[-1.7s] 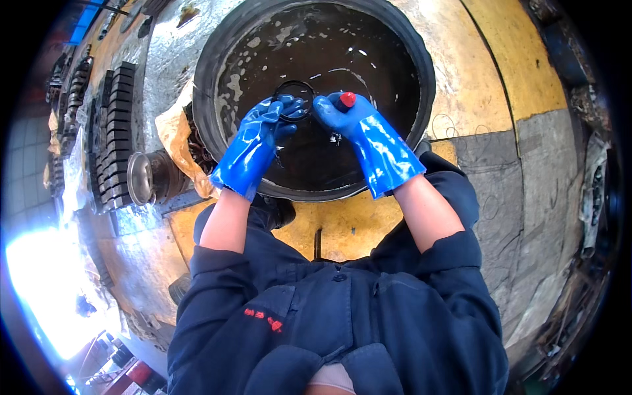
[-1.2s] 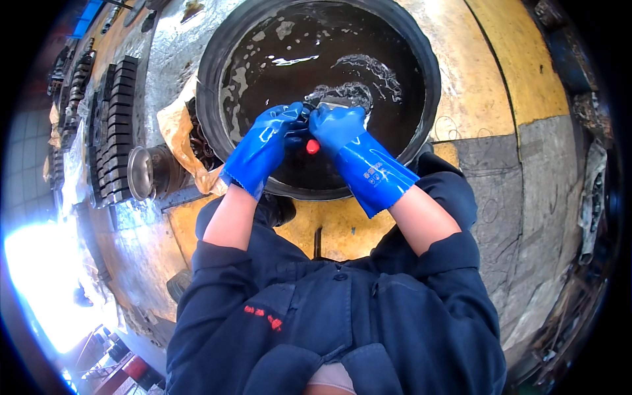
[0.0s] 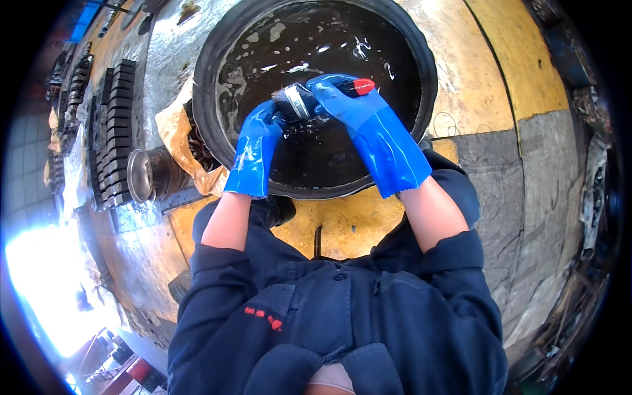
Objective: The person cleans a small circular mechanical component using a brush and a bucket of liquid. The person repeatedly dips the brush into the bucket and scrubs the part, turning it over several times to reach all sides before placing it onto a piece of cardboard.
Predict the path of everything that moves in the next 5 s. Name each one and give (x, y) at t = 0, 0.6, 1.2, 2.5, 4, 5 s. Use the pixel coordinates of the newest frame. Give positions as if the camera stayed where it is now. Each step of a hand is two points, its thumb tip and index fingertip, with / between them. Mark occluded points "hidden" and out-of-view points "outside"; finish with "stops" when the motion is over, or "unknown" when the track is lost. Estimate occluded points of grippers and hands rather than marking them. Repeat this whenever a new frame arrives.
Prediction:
paint brush with red-tipped black handle: (322, 95) (351, 93) (355, 93) (367, 77) (349, 86) (335, 97)
black metal ring: (288, 107) (289, 91) (267, 84) hidden hidden hidden
black metal ring: hidden hidden hidden hidden (291, 126) (290, 112)
left hand: (285, 113)/(283, 103) (273, 95)/(279, 89) (262, 93)/(268, 83) (327, 130)/(316, 99) (285, 126)/(287, 122) (289, 114)/(291, 107)
right hand: (316, 89)/(310, 88) (354, 84)/(345, 76) (351, 88)/(347, 85) (355, 66)/(351, 71) (338, 82)/(339, 93) (317, 93)/(318, 99)

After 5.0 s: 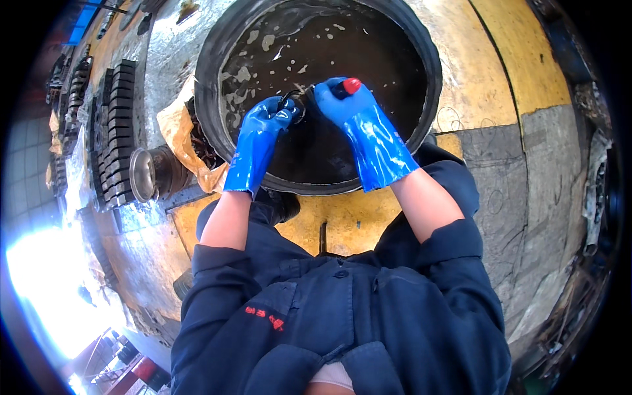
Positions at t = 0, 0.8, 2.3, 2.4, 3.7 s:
paint brush with red-tipped black handle: (336, 92) (332, 96) (339, 93) (334, 96) (322, 104)
left hand: (290, 111)/(291, 104) (290, 108)/(289, 98) (285, 103)/(292, 100) (286, 104)/(294, 101) (289, 98)/(293, 96)
right hand: (318, 88)/(319, 95) (315, 92)/(316, 89) (319, 94)/(320, 90) (314, 97)/(314, 91) (304, 108)/(313, 108)

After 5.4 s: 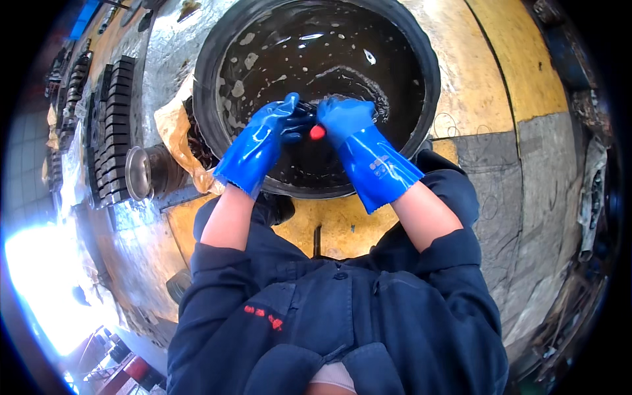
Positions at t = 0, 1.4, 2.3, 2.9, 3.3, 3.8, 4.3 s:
paint brush with red-tipped black handle: (319, 125) (330, 93) (329, 104) (333, 91) (343, 102) (314, 116) (333, 106)
black metal ring: (305, 115) (290, 103) (305, 103) (290, 108) (290, 101) (289, 104) (297, 100)
left hand: (293, 98)/(306, 109) (295, 108)/(297, 100) (296, 105)/(293, 85) (285, 105)/(290, 104) (286, 99)/(287, 96) (289, 106)/(289, 103) (294, 102)/(292, 95)
right hand: (325, 115)/(326, 112) (316, 91)/(311, 89) (319, 115)/(326, 113) (318, 86)/(313, 85) (328, 96)/(330, 104) (304, 112)/(309, 108) (321, 96)/(317, 103)

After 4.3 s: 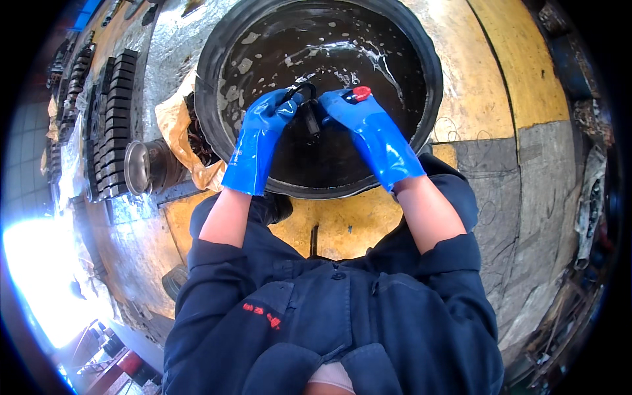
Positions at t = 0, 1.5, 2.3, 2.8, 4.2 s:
paint brush with red-tipped black handle: (336, 107) (375, 80) (374, 81) (371, 75) (386, 74)
left hand: (296, 101)/(294, 94) (185, 93)/(180, 87) (334, 155)/(332, 122) (326, 141)/(330, 114) (332, 133)/(330, 130)
right hand: (324, 97)/(320, 102) (364, 73)/(361, 70) (360, 71)/(357, 80) (361, 69)/(361, 79) (380, 69)/(373, 76)

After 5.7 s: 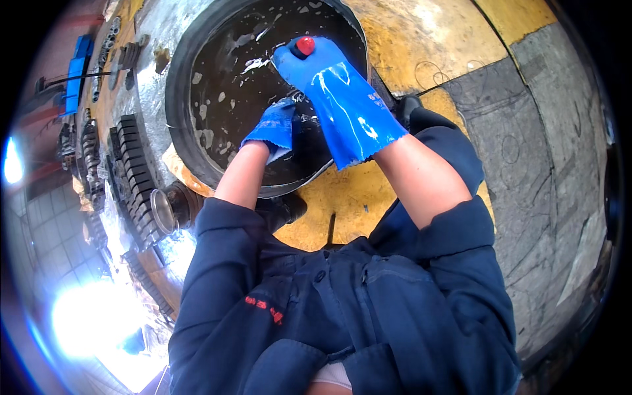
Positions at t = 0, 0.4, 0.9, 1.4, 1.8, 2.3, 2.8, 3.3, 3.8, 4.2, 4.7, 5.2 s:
paint brush with red-tipped black handle: (296, 50) (290, 51) (287, 51) (282, 57) (276, 59) (280, 77) (246, 136) (270, 99) (262, 104) (278, 103) (274, 114) (282, 121)
black metal ring: hidden hidden hidden hidden hidden (261, 152) (232, 144) (246, 131) (240, 128) (245, 121) (241, 114) (271, 131)
left hand: (296, 105)/(303, 108) (291, 112)/(294, 109) (290, 138)/(285, 127) (300, 147)/(300, 138) (299, 150)/(303, 143) (262, 149)/(265, 145) (235, 141)/(240, 132) (238, 132)/(240, 127) (233, 131)/(233, 124) (239, 124)/(236, 117) (231, 121)/(232, 113) (263, 134)/(262, 119)
right hand: (281, 53)/(286, 59) (273, 55)/(277, 62) (273, 56)/(278, 63) (267, 62)/(275, 69) (262, 65)/(271, 72) (270, 83)/(280, 86) (231, 141)/(233, 133) (253, 108)/(260, 105) (245, 113)/(250, 112) (262, 102)/(270, 110) (252, 118)/(263, 121) (287, 127)/(286, 116)

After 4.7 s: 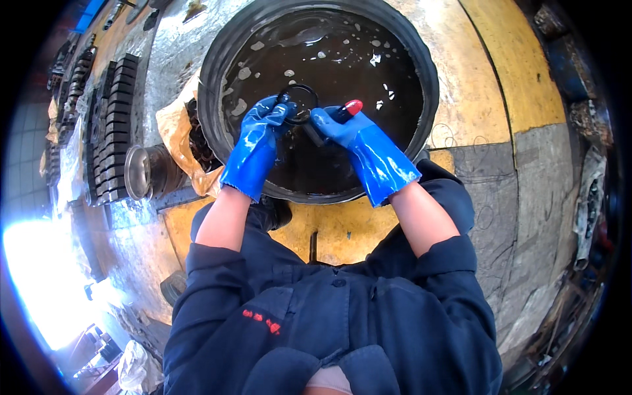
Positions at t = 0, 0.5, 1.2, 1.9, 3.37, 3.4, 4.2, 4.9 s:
paint brush with red-tipped black handle: (332, 120) (327, 129) (338, 107) (338, 121) (346, 107) (345, 108) (350, 102) (340, 101)
black metal ring: (297, 104) (314, 133) (295, 112) (294, 108) (311, 106) (311, 106) (287, 105) (293, 111)
left hand: (285, 105)/(286, 98) (308, 134)/(312, 119) (296, 112)/(299, 108) (290, 107)/(292, 102) (293, 104)/(302, 103) (292, 104)/(300, 104) (276, 114)/(288, 107) (290, 112)/(297, 110)
right hand: (312, 114)/(314, 121) (330, 137)/(332, 126) (322, 104)/(329, 111) (333, 106)/(327, 118) (320, 110)/(324, 115) (320, 111)/(324, 116) (330, 99)/(327, 98) (325, 97)/(319, 95)

